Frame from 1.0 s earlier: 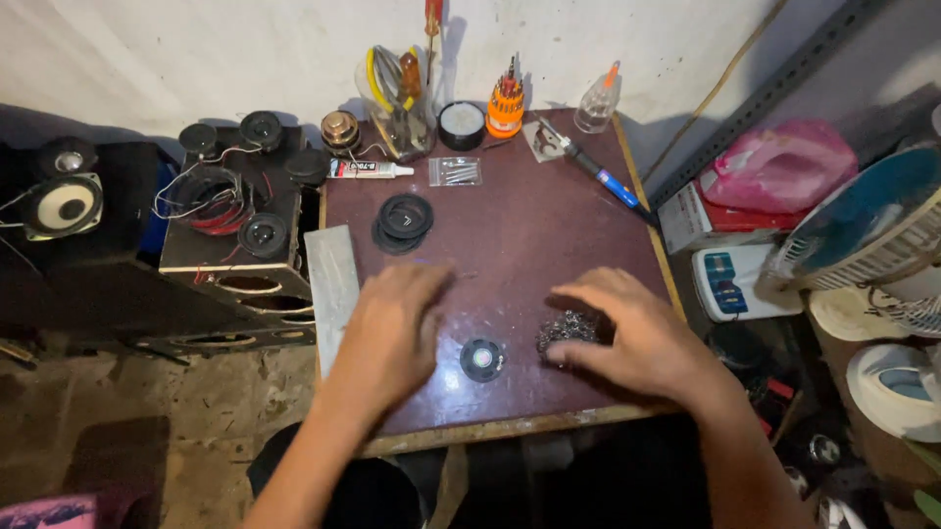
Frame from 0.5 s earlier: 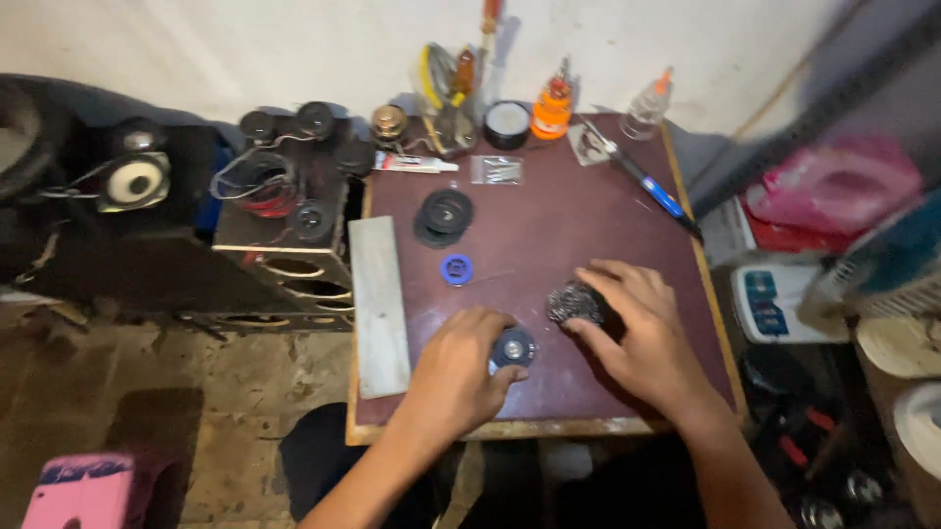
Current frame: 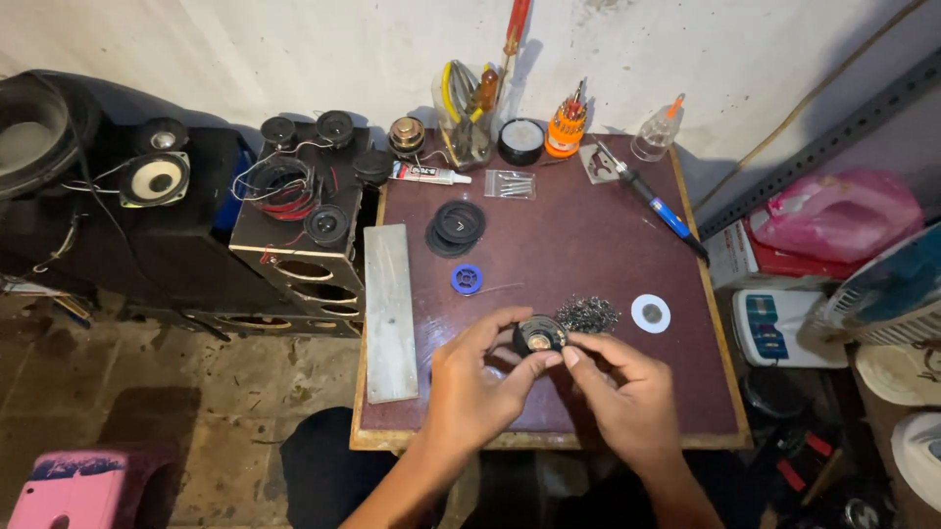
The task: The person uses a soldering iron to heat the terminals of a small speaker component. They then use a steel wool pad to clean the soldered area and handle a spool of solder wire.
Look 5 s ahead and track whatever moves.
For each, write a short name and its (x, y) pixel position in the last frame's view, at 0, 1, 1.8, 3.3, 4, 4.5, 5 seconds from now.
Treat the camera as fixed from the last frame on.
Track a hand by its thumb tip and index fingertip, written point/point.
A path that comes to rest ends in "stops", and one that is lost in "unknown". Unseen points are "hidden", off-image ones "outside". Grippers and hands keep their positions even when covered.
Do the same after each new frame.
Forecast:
left hand: (555, 356)/(530, 315) (568, 372)/(538, 324) (565, 374)/(539, 330) (490, 378)/(499, 324) (537, 351)/(538, 312) (560, 356)/(550, 311) (556, 360)/(535, 313)
right hand: (570, 355)/(566, 336) (582, 351)/(571, 332) (594, 352)/(580, 333) (586, 310)/(582, 309) (571, 336)/(564, 330) (579, 346)/(575, 333) (574, 355)/(569, 342)

